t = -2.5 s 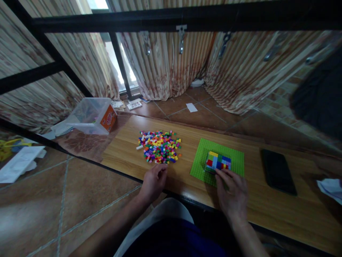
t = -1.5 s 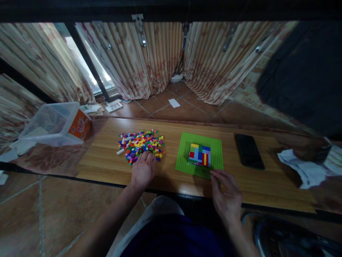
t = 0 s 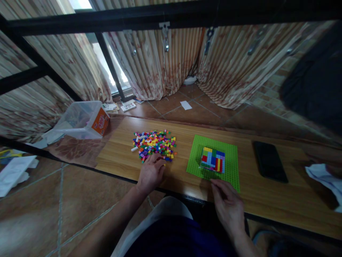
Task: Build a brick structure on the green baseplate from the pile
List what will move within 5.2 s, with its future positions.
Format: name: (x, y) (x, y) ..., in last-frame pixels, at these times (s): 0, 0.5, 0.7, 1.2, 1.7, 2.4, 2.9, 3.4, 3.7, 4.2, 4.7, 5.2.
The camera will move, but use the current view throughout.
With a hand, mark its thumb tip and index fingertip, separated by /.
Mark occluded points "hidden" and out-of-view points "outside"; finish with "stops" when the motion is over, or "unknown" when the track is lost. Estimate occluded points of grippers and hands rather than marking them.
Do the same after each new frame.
small yellow brick: hidden hidden hidden hidden hidden (195, 175) (206, 177) (213, 171) (212, 167) (212, 165) (211, 165) hidden
left hand: (163, 166)/(166, 164) (164, 164)/(166, 166) (161, 164)/(163, 162) (172, 158)/(175, 155) (171, 156)/(174, 157) (192, 171)/(194, 172) (205, 178)/(206, 177) (197, 174)/(201, 166) stops
right hand: (213, 187)/(210, 182) (213, 187)/(210, 182) (213, 187)/(209, 182) (212, 187)/(208, 183) (212, 187)/(208, 183) (205, 184)/(202, 178) (209, 182)/(205, 178) (217, 174)/(214, 172) (216, 169)/(214, 167) (214, 167)/(210, 167) (214, 166)/(212, 166) (217, 161)/(223, 154)

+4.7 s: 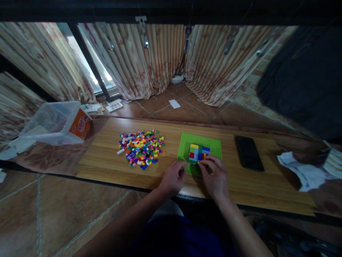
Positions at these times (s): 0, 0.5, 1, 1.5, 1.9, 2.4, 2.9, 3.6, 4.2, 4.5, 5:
green baseplate with brick structure: (200, 156) (200, 156) (200, 156) (199, 158) (204, 164) (200, 173) (198, 177) (199, 171) (200, 168) stops
left hand: (185, 173)/(189, 167) (186, 173)/(189, 167) (185, 173)/(189, 167) (185, 174)/(189, 168) (190, 176)/(192, 168) (187, 162)/(192, 155) (186, 147)/(190, 142) (194, 156)/(203, 152) (197, 156)/(202, 150) (199, 160)/(202, 150) (197, 157)/(202, 150)
right hand: (201, 163)/(199, 163) (203, 158)/(209, 151) (200, 157)/(206, 150) (208, 150)/(206, 144) (209, 156)/(206, 151) (212, 172)/(210, 168) (220, 159)/(217, 152) (203, 153)/(200, 147) (201, 150)/(197, 148) stops

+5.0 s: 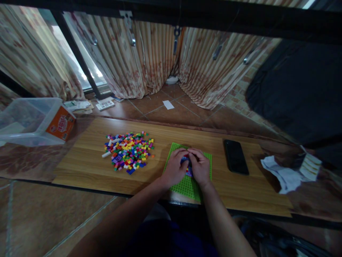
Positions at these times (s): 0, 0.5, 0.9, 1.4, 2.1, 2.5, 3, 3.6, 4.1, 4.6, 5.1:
left hand: (186, 161)/(191, 154) (185, 160)/(191, 154) (185, 160)/(191, 154) (186, 160)/(192, 155) (186, 161)/(191, 154) (185, 160)/(191, 154) (178, 157)/(179, 152) (179, 155)/(178, 150) (183, 159)/(180, 148) stops
right hand: (191, 154)/(187, 151) (191, 154)/(187, 151) (191, 154)/(187, 151) (190, 154)/(187, 152) (191, 154)/(187, 152) (190, 154)/(187, 151) (210, 162)/(206, 159) (207, 166)/(202, 163) (208, 166)/(203, 164) stops

